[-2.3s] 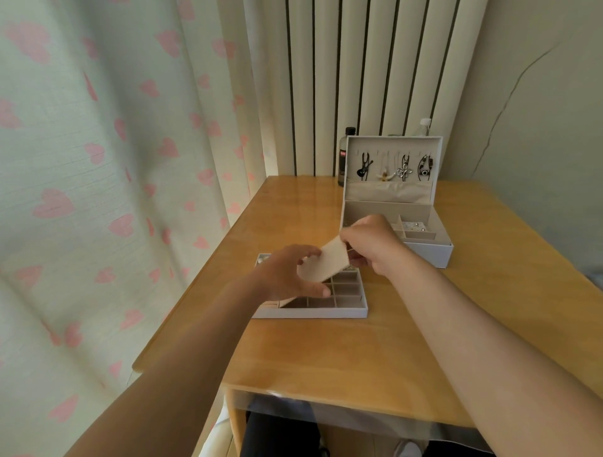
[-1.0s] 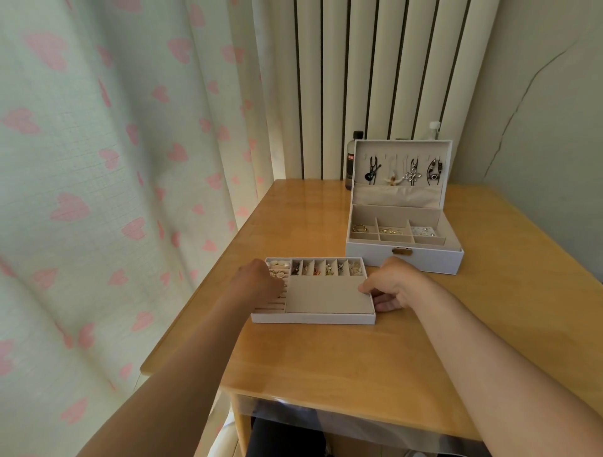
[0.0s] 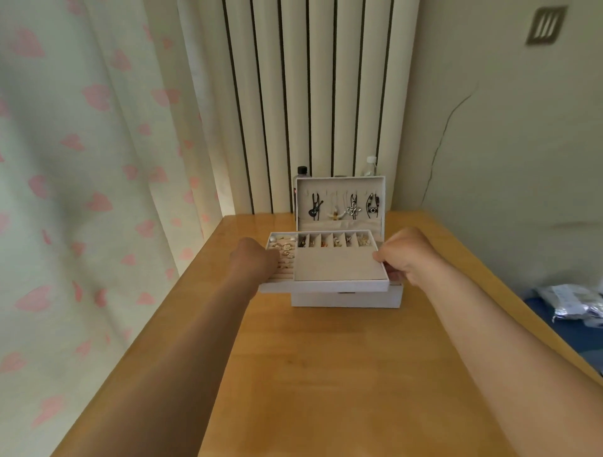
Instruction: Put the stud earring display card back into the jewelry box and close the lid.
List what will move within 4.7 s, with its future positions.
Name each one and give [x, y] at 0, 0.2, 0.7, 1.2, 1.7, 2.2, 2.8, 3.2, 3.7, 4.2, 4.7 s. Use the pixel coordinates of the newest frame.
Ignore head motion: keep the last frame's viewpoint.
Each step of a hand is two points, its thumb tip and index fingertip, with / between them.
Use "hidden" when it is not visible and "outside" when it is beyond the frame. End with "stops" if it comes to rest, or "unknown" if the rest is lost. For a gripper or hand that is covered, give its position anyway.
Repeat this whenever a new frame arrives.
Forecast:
beige stud earring display card: [339, 264] [364, 258] [361, 261] [361, 264] [362, 273] [360, 275] [366, 301] stops
white compartment jewelry tray: [324, 261] [351, 256] [349, 259] [348, 261] [349, 266] [347, 268] [351, 292] stops
white jewelry box with hinged lid: [344, 265] [344, 265] [344, 265] [344, 265] [344, 265] [347, 266] [351, 293] [350, 298] [349, 294] [350, 290] [352, 296]
black cord necklace with round dark pendant: [315, 207] [315, 207] [315, 207] [315, 207] [315, 207] [315, 207] [315, 221] [314, 225] [314, 224] [314, 224] [314, 234]
cord necklace with silver cross pendant: [354, 207] [354, 207] [354, 207] [354, 207] [354, 207] [354, 207] [358, 221] [358, 224] [359, 223] [359, 223] [365, 233]
dark beaded cord necklace with ring pendant: [372, 204] [372, 204] [372, 204] [372, 204] [372, 204] [372, 204] [379, 220] [381, 223] [381, 221] [381, 221] [390, 232]
left hand: [274, 251]/[271, 263] [291, 254]/[295, 255] [296, 257]/[302, 257] [296, 260]/[303, 258] [302, 260]/[299, 257] [303, 267]/[304, 266] [295, 294]/[297, 290] [295, 298]/[296, 298] [292, 193]/[287, 202] [288, 195]/[297, 199] [282, 210]/[292, 215]
right hand: [377, 261]/[377, 256] [403, 258]/[403, 258] [399, 261]/[398, 252] [400, 259]/[398, 258] [395, 263]/[398, 259] [390, 265]/[393, 270] [399, 292]/[403, 288] [399, 296]/[410, 290] [394, 186]/[390, 194] [397, 184]/[384, 197] [422, 206]/[402, 217]

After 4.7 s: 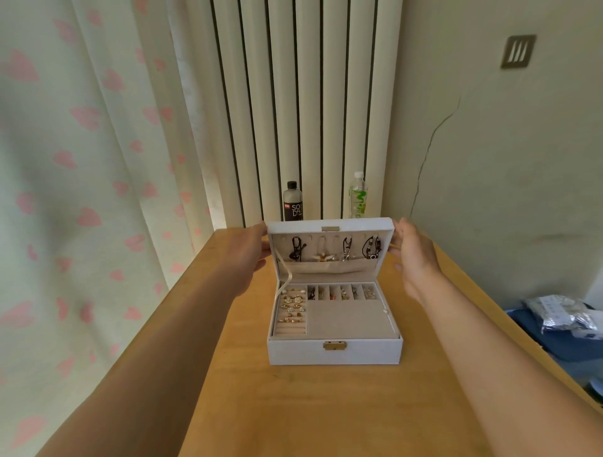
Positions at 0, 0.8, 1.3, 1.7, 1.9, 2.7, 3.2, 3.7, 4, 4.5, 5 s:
white jewelry box with hinged lid: [333, 312] [335, 328] [335, 323] [335, 319] [335, 321] [335, 326] [335, 317] [334, 309] stops
black cord necklace with round dark pendant: [297, 250] [295, 275] [294, 291] [296, 280] [296, 291] [299, 305] [297, 273] [298, 242] stops
cord necklace with silver cross pendant: [347, 248] hidden hidden [348, 279] [348, 278] [349, 271] [350, 267] [344, 238] stops
dark beaded cord necklace with ring pendant: [371, 247] [378, 274] [382, 292] [380, 278] [381, 289] [382, 306] [378, 267] [366, 234] stops
left hand: [264, 226]/[275, 231] [270, 308]/[272, 301] [266, 283]/[265, 267] [269, 269]/[267, 251] [270, 276]/[269, 261] [269, 286]/[263, 272] [279, 263]/[276, 243] [288, 244]/[285, 220] [289, 242]/[284, 221] [293, 249]/[297, 243] [300, 264]/[295, 251]
right hand: [400, 221]/[382, 232] [396, 303]/[390, 295] [401, 273]/[389, 260] [399, 260]/[389, 246] [401, 273]/[388, 256] [402, 286]/[388, 272] [399, 243]/[393, 235] [377, 239]/[373, 217] stops

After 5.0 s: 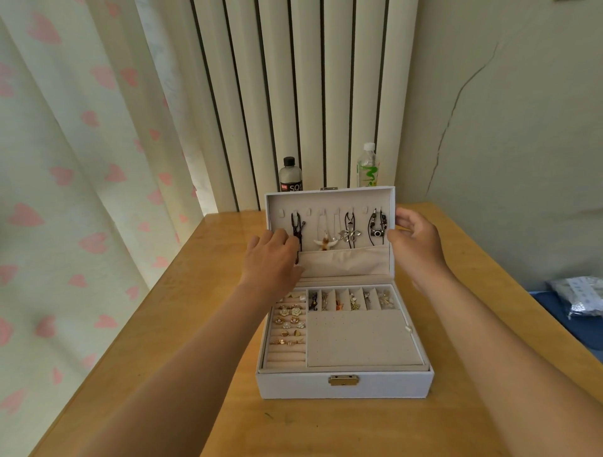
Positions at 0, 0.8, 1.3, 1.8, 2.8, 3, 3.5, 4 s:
left hand: [299, 263]/[292, 248] [290, 248]/[296, 233] [297, 245]/[300, 220] [297, 246]/[300, 224] [301, 244]/[299, 227] [300, 247]/[298, 235] [298, 250]/[297, 239] [295, 247]/[295, 239]
right hand: [392, 231]/[389, 209] [393, 232]/[389, 209] [392, 233]/[389, 208] [392, 233]/[388, 209] [355, 251]/[347, 230] [354, 251]/[346, 230] [356, 255]/[348, 241] [376, 259]/[366, 239]

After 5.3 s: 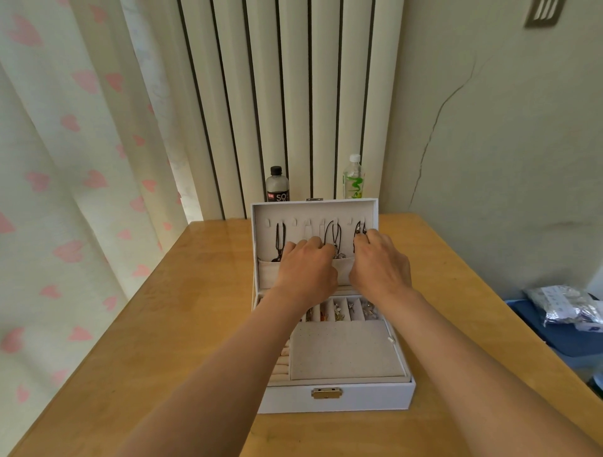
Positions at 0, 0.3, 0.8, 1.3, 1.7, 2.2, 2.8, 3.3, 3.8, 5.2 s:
white jewelry box with hinged lid: [326, 336] [326, 336] [326, 336] [326, 336] [324, 334] [324, 357] [325, 370] [325, 361] [323, 357] [323, 332]
black cord necklace with round dark pendant: [280, 242] [280, 242] [280, 242] [280, 242] [280, 242] [274, 281] hidden hidden hidden hidden
cord necklace with silver cross pendant: [333, 239] [333, 238] [334, 240] [334, 240] [334, 240] [341, 274] hidden hidden hidden hidden
dark beaded cord necklace with ring pendant: [360, 233] [360, 234] [360, 240] [360, 240] [360, 240] [374, 278] hidden hidden hidden hidden
left hand: [327, 263]/[330, 253] [340, 269]/[345, 256] [334, 265]/[340, 251] [264, 241]/[264, 224] [249, 231]/[242, 213] [220, 275]/[247, 277] [232, 339]/[246, 347] [236, 363]/[242, 356] [248, 361]/[241, 327] [275, 373]/[259, 329]
right hand: [364, 259]/[359, 249] [363, 261]/[358, 252] [382, 260]/[374, 250] [385, 246]/[391, 221] [377, 236]/[363, 217] [412, 256]/[397, 267] [412, 326]/[400, 337] [416, 364]/[390, 349] [405, 355]/[395, 323] [366, 369]/[384, 310]

